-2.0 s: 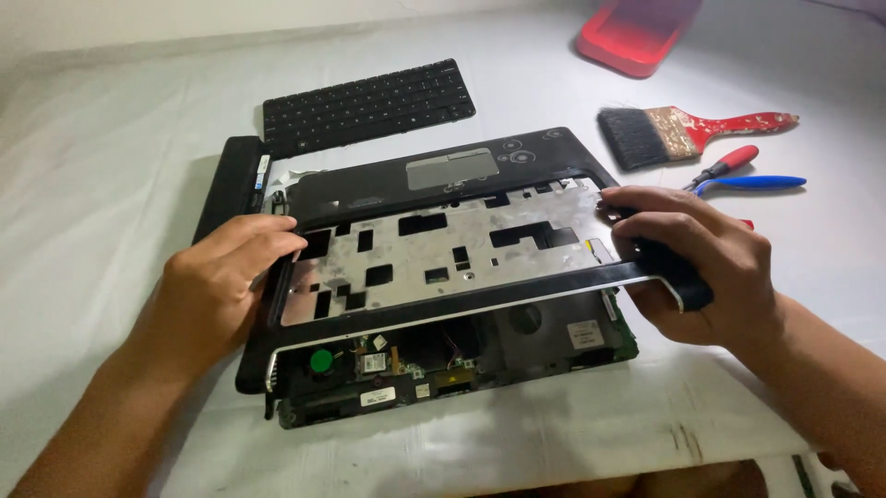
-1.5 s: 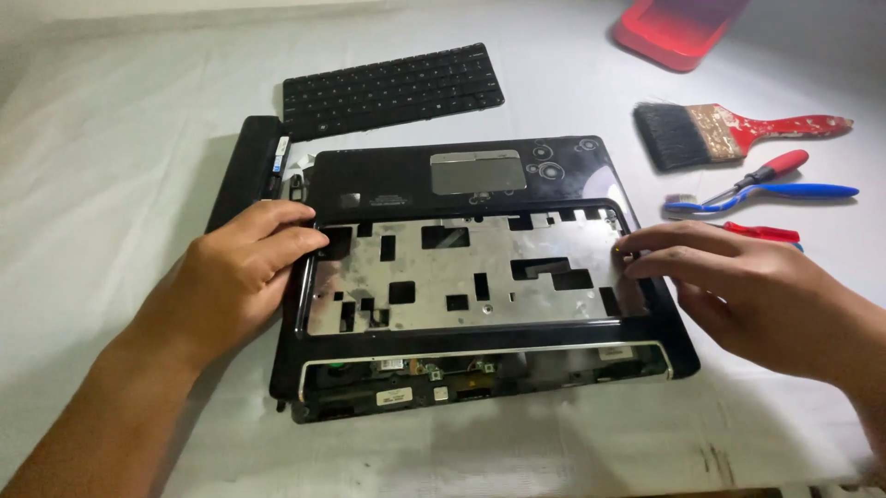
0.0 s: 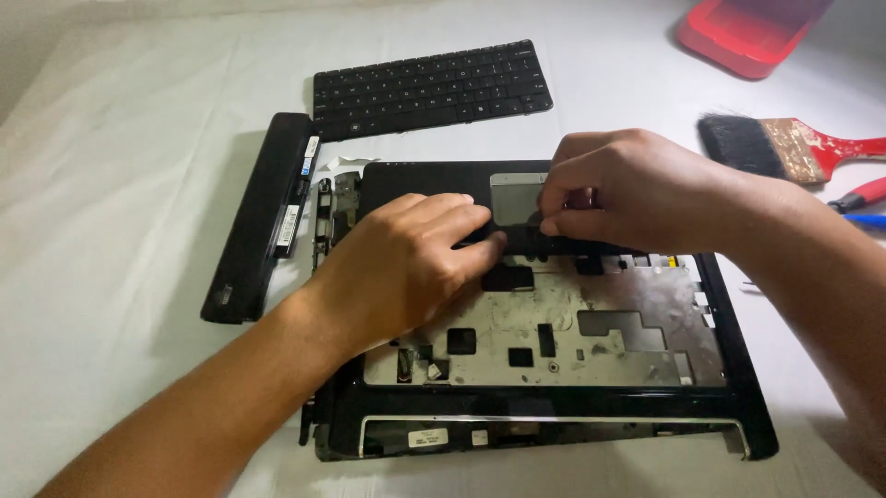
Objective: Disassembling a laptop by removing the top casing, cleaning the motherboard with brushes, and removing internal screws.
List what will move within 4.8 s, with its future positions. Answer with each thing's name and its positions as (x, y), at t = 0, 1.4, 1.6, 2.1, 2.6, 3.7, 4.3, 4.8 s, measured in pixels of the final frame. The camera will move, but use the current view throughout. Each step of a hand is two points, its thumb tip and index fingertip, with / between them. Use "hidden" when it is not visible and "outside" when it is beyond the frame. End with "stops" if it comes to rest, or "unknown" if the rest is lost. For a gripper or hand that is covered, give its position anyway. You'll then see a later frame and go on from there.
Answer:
black laptop top casing with touchpad: (533, 288) (543, 291) (545, 289) (559, 274) (563, 274) (758, 74) (541, 300) (551, 320)
left hand: (496, 252)/(494, 242) (515, 243)/(533, 240) (522, 255)/(545, 243) (531, 264)/(549, 234) (557, 214)/(563, 77) unknown
right hand: (549, 228)/(549, 224) (625, 230)/(689, 207) (675, 276)/(730, 262) (692, 236)/(709, 180) (751, 219)/(761, 164) outside (691, 467)/(685, 486) outside/(622, 392)

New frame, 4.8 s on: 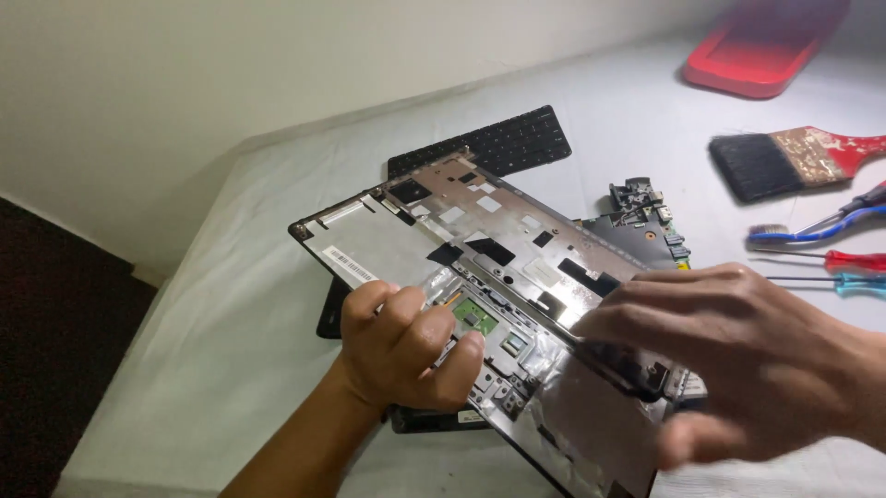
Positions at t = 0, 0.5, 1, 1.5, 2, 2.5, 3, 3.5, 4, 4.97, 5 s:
black laptop top casing with touchpad: (509, 284) (504, 292) (499, 279) (493, 296) (494, 299) (493, 296) (506, 298) (504, 299) (508, 299) (488, 308) (489, 307)
left hand: (445, 341)/(469, 341) (472, 351)/(480, 349) (452, 330)/(464, 328) (431, 335)/(368, 310) (384, 312)/(431, 290) (454, 354)/(460, 357) (464, 400)/(478, 366) (462, 361)/(459, 334) (458, 402)/(485, 365) (450, 372)/(458, 370) (448, 370)/(451, 375)
right hand: (644, 439)/(574, 335) (542, 304)/(517, 293) (541, 295)/(526, 293) (522, 313)/(524, 311) (511, 329)/(512, 319) (506, 340)/(498, 329) (495, 335)/(501, 330) (498, 329)/(507, 322) (507, 325)/(509, 320) (506, 366)/(497, 340) (517, 389)/(500, 343)

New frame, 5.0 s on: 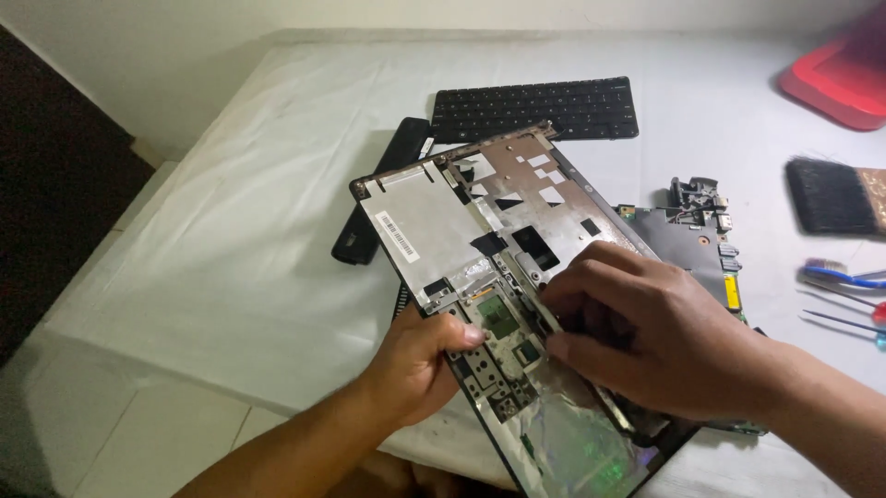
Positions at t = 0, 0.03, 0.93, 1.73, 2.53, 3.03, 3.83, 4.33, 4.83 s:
black laptop top casing with touchpad: (537, 277) (537, 276) (552, 285) (553, 285) (560, 274) (571, 276) (572, 285) (589, 279) (598, 274)
left hand: (475, 331)/(484, 331) (473, 328)/(476, 334) (478, 309)/(478, 309) (481, 306)/(469, 305) (478, 293)/(467, 296) (472, 296)/(471, 283) (457, 314)/(450, 305) (454, 303)/(451, 323) (463, 304)/(469, 315)
right hand: (551, 341)/(544, 312) (556, 366)/(545, 315) (573, 405)/(554, 346) (576, 401)/(560, 349) (567, 394)/(559, 338) (581, 374)/(573, 337) (585, 394)/(577, 359) (587, 385)/(592, 351) (596, 380)/(597, 342)

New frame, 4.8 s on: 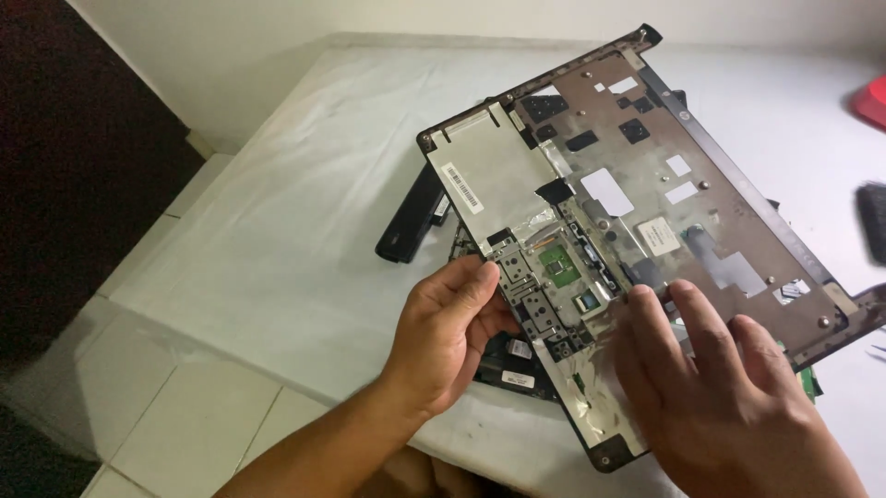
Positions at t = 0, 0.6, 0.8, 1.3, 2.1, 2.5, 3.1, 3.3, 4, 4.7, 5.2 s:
black laptop top casing with touchpad: (630, 249) (630, 247) (632, 245) (630, 240) (640, 229) stops
left hand: (493, 276)/(499, 286) (495, 276)/(500, 273) (496, 273)/(504, 270) (495, 266)/(505, 259) (501, 258)/(508, 252) (513, 269)/(505, 242) (519, 269)/(509, 237) (521, 271)/(507, 239) (522, 265)/(506, 236) (523, 267)/(509, 239) (512, 253)/(511, 252)
right hand: (623, 352)/(625, 315) (621, 340)/(625, 314) (622, 335)/(630, 317) (624, 335)/(624, 307) (636, 325)/(634, 298) (636, 322)/(637, 293) (641, 312)/(637, 285) (637, 312)/(637, 290) (649, 306)/(633, 280) (643, 322)/(639, 283) (643, 325)/(638, 288)

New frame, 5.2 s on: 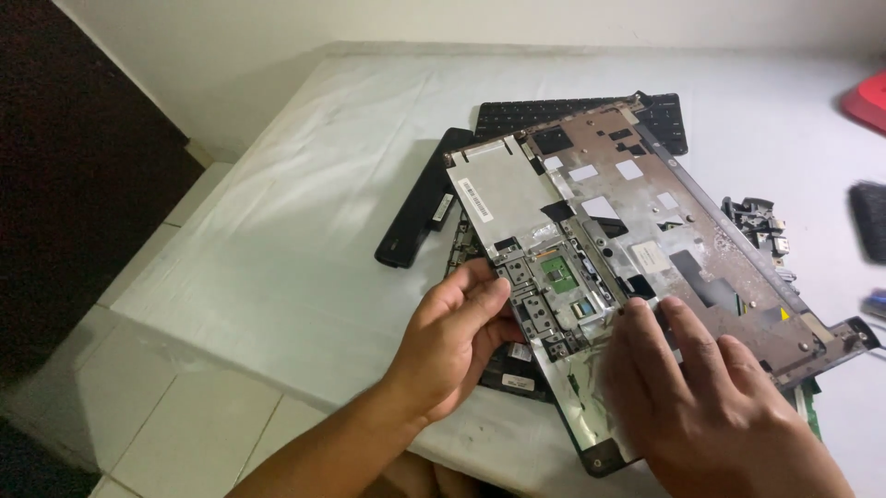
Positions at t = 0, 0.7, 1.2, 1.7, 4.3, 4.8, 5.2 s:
black laptop top casing with touchpad: (627, 270) (620, 278) (621, 280) (621, 279) (535, 305) (524, 310) (508, 319)
left hand: (504, 286)/(503, 286) (501, 297)/(502, 274) (504, 303)/(506, 277) (506, 304)/(491, 286) (468, 373)/(455, 318) (449, 386)/(441, 326) (427, 397)/(417, 350)

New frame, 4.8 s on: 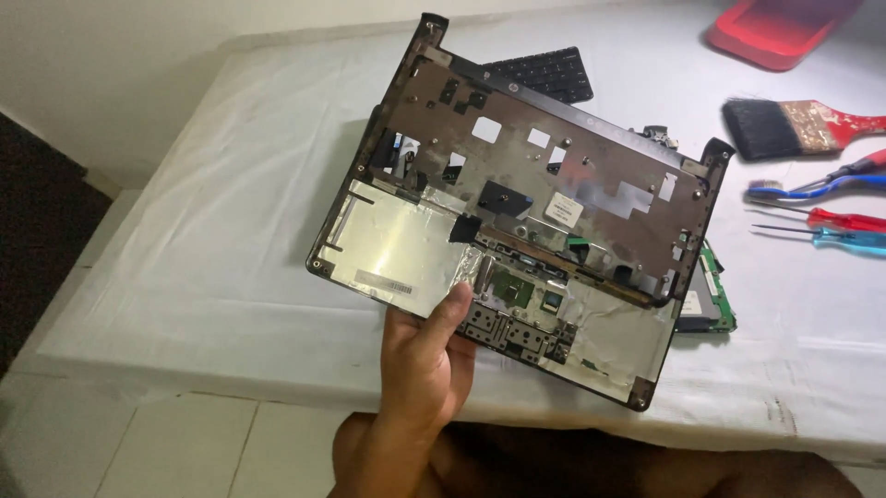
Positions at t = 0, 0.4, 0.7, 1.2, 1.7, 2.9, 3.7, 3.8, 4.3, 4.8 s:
black laptop top casing with touchpad: (523, 214) (506, 228) (494, 231) (530, 118) (609, 91) (713, 74) (619, 138) (626, 145) (588, 125) (575, 85)
left hand: (465, 291)/(446, 244) (443, 308)/(423, 271) (430, 303)/(407, 265) (432, 143)/(417, 114) outside (523, 51)/(519, 20) (450, 62)/(450, 74) (501, 106)/(490, 71) (469, 90)/(465, 44) (425, 61)/(423, 7)

